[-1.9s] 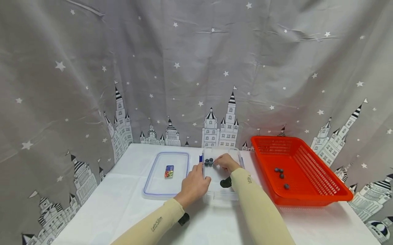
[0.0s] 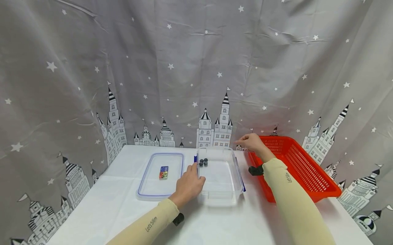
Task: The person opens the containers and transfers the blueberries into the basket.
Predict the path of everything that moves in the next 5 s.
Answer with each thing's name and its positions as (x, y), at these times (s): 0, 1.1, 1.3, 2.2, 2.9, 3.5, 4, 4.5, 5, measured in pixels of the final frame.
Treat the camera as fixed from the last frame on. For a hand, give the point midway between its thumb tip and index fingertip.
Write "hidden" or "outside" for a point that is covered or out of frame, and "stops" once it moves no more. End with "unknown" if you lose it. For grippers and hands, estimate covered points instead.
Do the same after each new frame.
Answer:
blueberry: (236, 143) (264, 157) (265, 160) (263, 166) stops
right hand: (229, 144) (259, 158) (260, 160) (247, 150) (230, 144) (214, 148) (205, 153) (201, 158) (201, 160)

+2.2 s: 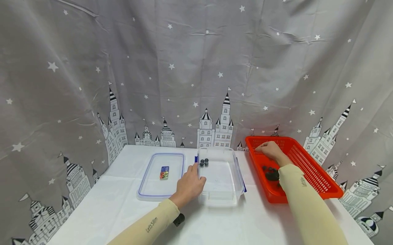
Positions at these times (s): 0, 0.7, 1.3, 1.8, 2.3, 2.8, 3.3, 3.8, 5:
right hand: (248, 150) (231, 144) (214, 149) (206, 153) (202, 158) (201, 161) (201, 163) (200, 166) (201, 162)

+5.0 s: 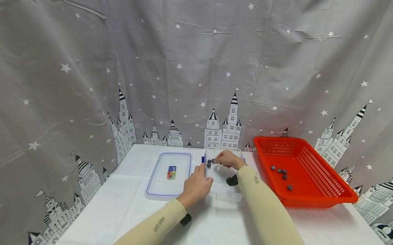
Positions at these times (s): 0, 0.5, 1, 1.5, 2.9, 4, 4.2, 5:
blueberry: (213, 161) (220, 154) (230, 150) (247, 148) (274, 156) hidden hidden (275, 165)
right hand: (208, 163) (213, 155) (222, 150) (239, 147) (267, 159) (241, 145) (233, 145) (212, 154)

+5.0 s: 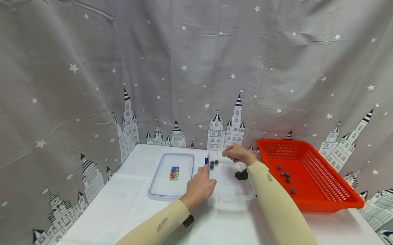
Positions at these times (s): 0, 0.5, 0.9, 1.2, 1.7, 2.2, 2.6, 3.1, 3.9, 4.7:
blueberry: (216, 162) (216, 162) (216, 162) (216, 165) (216, 168) (216, 169) (216, 165) (220, 157) (232, 148) (251, 146)
right hand: (215, 155) (212, 159) (210, 163) (209, 166) (208, 167) (208, 168) (209, 165) (212, 157) (224, 148) (244, 146)

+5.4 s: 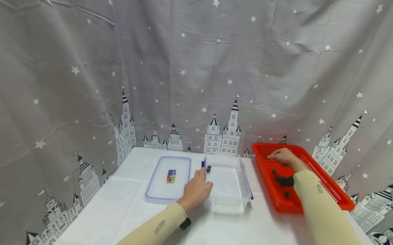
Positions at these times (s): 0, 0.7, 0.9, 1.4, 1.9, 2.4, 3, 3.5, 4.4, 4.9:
right hand: (261, 159) (257, 158) (250, 154) (232, 154) (215, 158) (209, 163) (205, 168) (204, 170) (202, 172) (204, 174)

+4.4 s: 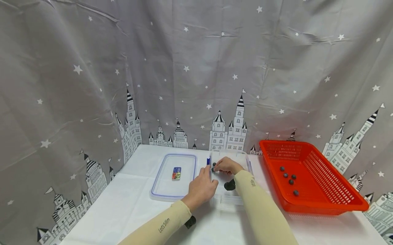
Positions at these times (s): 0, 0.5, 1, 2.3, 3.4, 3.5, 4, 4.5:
blueberry: (213, 169) (214, 171) (219, 165) (255, 153) (277, 160) (278, 162) (282, 176) hidden
right hand: (207, 170) (209, 172) (212, 166) (249, 154) (270, 163) (271, 164) (272, 163) (257, 154)

